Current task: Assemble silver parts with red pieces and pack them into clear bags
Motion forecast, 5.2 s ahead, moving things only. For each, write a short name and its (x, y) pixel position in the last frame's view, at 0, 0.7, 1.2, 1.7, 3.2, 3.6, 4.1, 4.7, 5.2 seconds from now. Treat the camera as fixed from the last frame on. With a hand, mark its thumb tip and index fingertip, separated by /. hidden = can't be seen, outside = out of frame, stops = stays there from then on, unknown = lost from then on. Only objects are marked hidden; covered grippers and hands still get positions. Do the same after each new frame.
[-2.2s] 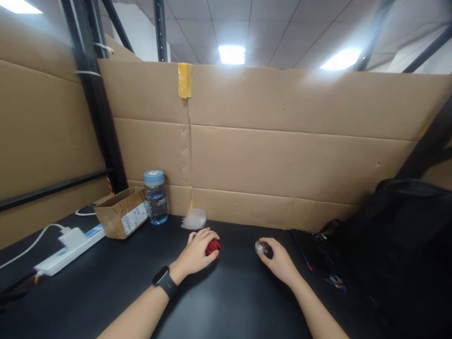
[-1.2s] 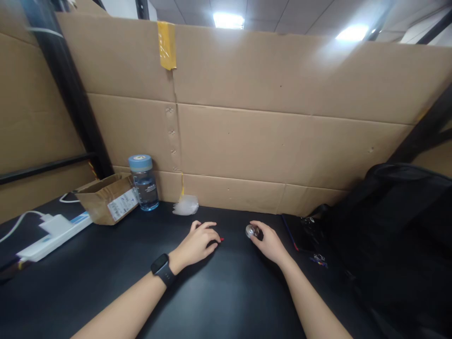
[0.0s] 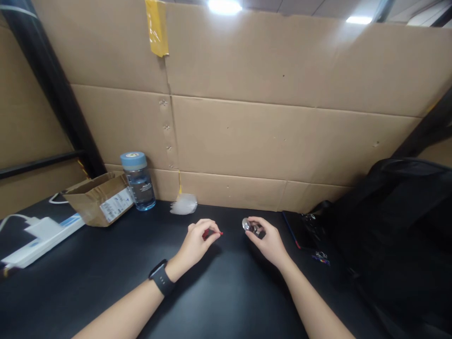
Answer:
silver metal disc: (246, 224) (225, 240) (224, 242) (222, 243) (228, 260) stops
silver metal disc: hidden (252, 228) (252, 228) (252, 228) (251, 229) (241, 227) (225, 241) (224, 244) (225, 245)
small red plastic piece: (220, 234) (219, 240) (221, 243) hidden (227, 259) stops
small red plastic piece: hidden hidden hidden hidden (215, 235) (217, 234) (220, 240) (226, 246) (222, 246)
left hand: (219, 234)/(219, 236) (220, 242)/(218, 236) (219, 242)/(219, 240) (222, 251)/(224, 228) (213, 236)/(212, 238) (217, 234)/(218, 236) (225, 241)/(225, 245) (221, 245)/(224, 247) (220, 244)/(222, 245)
right hand: (249, 232)/(248, 222) (225, 253)/(227, 239) (230, 243)/(225, 243) (232, 245)/(230, 249) (256, 235)/(251, 227) (242, 237)/(242, 228) (223, 254)/(231, 243) (221, 257)/(230, 249) (230, 246)/(230, 250)

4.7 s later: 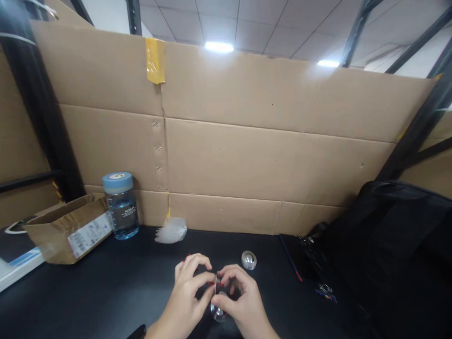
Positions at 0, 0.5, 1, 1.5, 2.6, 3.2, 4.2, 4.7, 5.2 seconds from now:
silver metal disc: (219, 312) (219, 312) (219, 310) (219, 308) (224, 284) (241, 273) (237, 273) (246, 263) (248, 268)
silver metal disc: (215, 284) (217, 285) (211, 295) (212, 268) hidden hidden hidden hidden hidden
small red plastic piece: (220, 301) (220, 301) (220, 299) (220, 297) (230, 272) (232, 264) (230, 263) (239, 254) (241, 257)
small red plastic piece: (218, 284) (213, 285) (209, 274) (206, 265) hidden hidden hidden hidden hidden
small clear plastic bag: hidden hidden hidden hidden hidden hidden (167, 238) (191, 252) (236, 299)
left hand: (212, 282)/(216, 286) (211, 282)/(214, 283) (218, 289)/(218, 292) (208, 263)/(207, 269) (215, 272)/(216, 273) (165, 249)/(170, 246) (157, 236)/(163, 231) (195, 260)/(197, 248) (227, 334)/(225, 322)
right hand: (212, 303)/(223, 289) (223, 284)/(223, 289) (222, 289)/(221, 289) (223, 303)/(219, 301) (223, 289)/(224, 259) (235, 275)/(235, 252) (236, 274)/(236, 252) (242, 262)/(247, 244) (245, 268)/(251, 245)

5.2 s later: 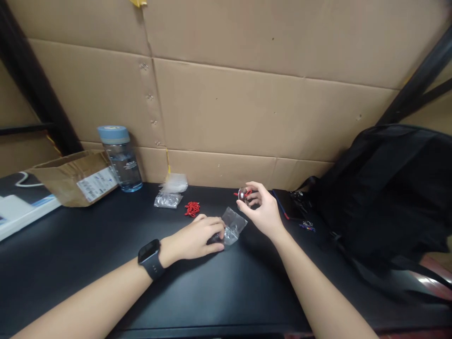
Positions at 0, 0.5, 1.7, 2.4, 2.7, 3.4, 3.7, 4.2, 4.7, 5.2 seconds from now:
silver metal disc: (242, 195) (236, 217) (226, 224) (221, 219) (222, 219) (221, 222) (220, 217) (216, 219) (222, 192) (221, 192)
small red plastic piece: (236, 195) (241, 211) (228, 220) (222, 217) (224, 219) (224, 218) (225, 218) (220, 217) (223, 191) (223, 190)
small clear plastic bag: (232, 226) (226, 221) (222, 218) (224, 230) (225, 229) (221, 223) (220, 217) (215, 219) (220, 193) (220, 193)
left hand: (224, 246)/(223, 240) (219, 247)/(230, 234) (218, 248)/(231, 235) (207, 232)/(215, 235) (215, 226)/(215, 226) (212, 221)/(217, 217) (211, 220)/(216, 204) (208, 214)/(212, 209) (163, 191)/(169, 186) (165, 208)/(178, 198)
right hand: (239, 203)/(245, 186) (238, 226)/(237, 214) (235, 226)/(233, 221) (230, 219)/(229, 213) (231, 225)/(232, 222) (232, 225)/(221, 220) (228, 219)/(223, 207) (221, 234)/(214, 229) (223, 211)/(223, 200) (247, 207)/(246, 200)

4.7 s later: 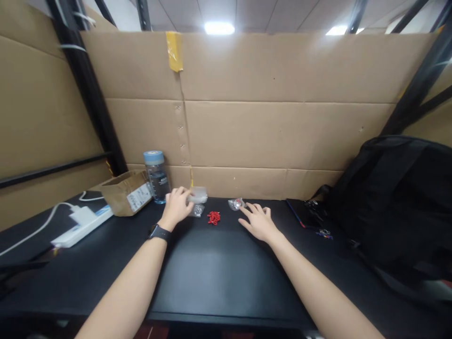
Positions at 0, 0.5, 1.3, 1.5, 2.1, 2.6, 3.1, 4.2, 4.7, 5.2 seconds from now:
silver metal disc: (258, 214) (258, 214) (258, 215) (258, 216) (257, 216) (256, 216) (256, 218) (254, 213) (240, 218) (237, 219)
small clear plastic bag: (197, 210) (197, 211) (202, 195) (232, 210) (245, 224) (242, 219) stops
left hand: (189, 203)/(193, 199) (189, 218)/(199, 209) (196, 202)/(202, 200) (230, 221)/(236, 219) (241, 249)/(251, 231) (227, 221)/(234, 220) (214, 227)/(214, 220) (231, 222)/(234, 223) (234, 219)/(235, 221) (234, 219)/(236, 222)
right hand: (241, 220)/(239, 210) (262, 217)/(260, 210) (259, 221)/(256, 212) (259, 221)/(255, 213) (259, 219)/(254, 215) (258, 219)/(254, 215) (257, 219)/(253, 215) (256, 219)/(253, 208) (243, 228)/(241, 215) (239, 231)/(237, 217)

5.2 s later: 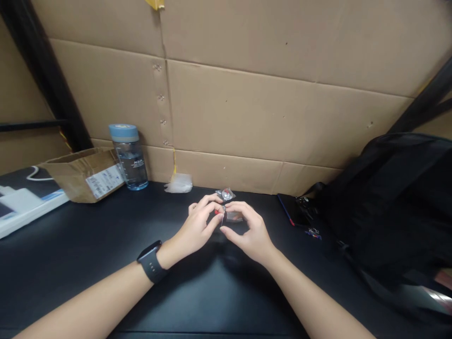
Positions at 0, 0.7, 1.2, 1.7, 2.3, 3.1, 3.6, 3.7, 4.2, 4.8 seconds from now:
silver metal disc: (223, 215) (225, 217) (222, 221) (222, 220) (218, 226) (233, 237) (230, 239) (230, 240) (229, 241) (235, 227)
small red plastic piece: (218, 213) (218, 216) (220, 220) (219, 219) (223, 225) (236, 232) (234, 234) (234, 234) (234, 233) (239, 222)
small clear plastic bag: (234, 216) (234, 216) (234, 216) (234, 216) (234, 216) (234, 216) (226, 220) (225, 220) (220, 213) (232, 230)
left hand: (220, 214)/(222, 217) (218, 215)/(221, 216) (217, 217)/(220, 219) (218, 217)/(220, 220) (225, 228)/(224, 222) (225, 248)/(230, 225) (222, 242)/(221, 234) (221, 242)/(219, 236) (219, 244)/(224, 234) (219, 253)/(236, 251)
right hand: (224, 229)/(224, 212) (228, 219)/(230, 217) (232, 214)/(228, 216) (231, 213)/(226, 217) (224, 223)/(226, 227) (237, 233)/(241, 234) (236, 233)/(236, 234) (236, 234)/(235, 234) (234, 239)/(232, 239) (239, 226)/(239, 228)

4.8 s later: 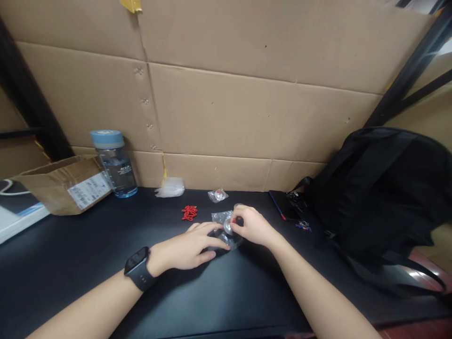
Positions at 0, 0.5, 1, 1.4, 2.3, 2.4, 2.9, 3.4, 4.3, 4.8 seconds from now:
silver metal disc: (239, 206) (240, 208) (240, 207) (240, 208) (239, 208) (240, 208) (239, 207) (239, 208) (217, 209) (214, 212)
small red plastic piece: hidden hidden hidden hidden hidden hidden (206, 234) (211, 236) (212, 213) (211, 212)
left hand: (214, 253)/(231, 250) (201, 214)/(205, 214) (191, 216)/(190, 213) (192, 205)/(195, 202) (192, 201)/(193, 198) (192, 200)/(192, 198) (205, 220)/(205, 218) (209, 233)/(207, 236) (213, 211)/(214, 213) (213, 212)/(217, 213)
right hand: (233, 225)/(233, 226) (241, 215)/(238, 207) (241, 213)/(240, 201) (240, 212)/(239, 200) (241, 209)/(241, 200) (241, 209)/(241, 200) (241, 210)/(240, 202) (241, 213)/(241, 203) (223, 220)/(226, 208) (216, 224)/(222, 212)

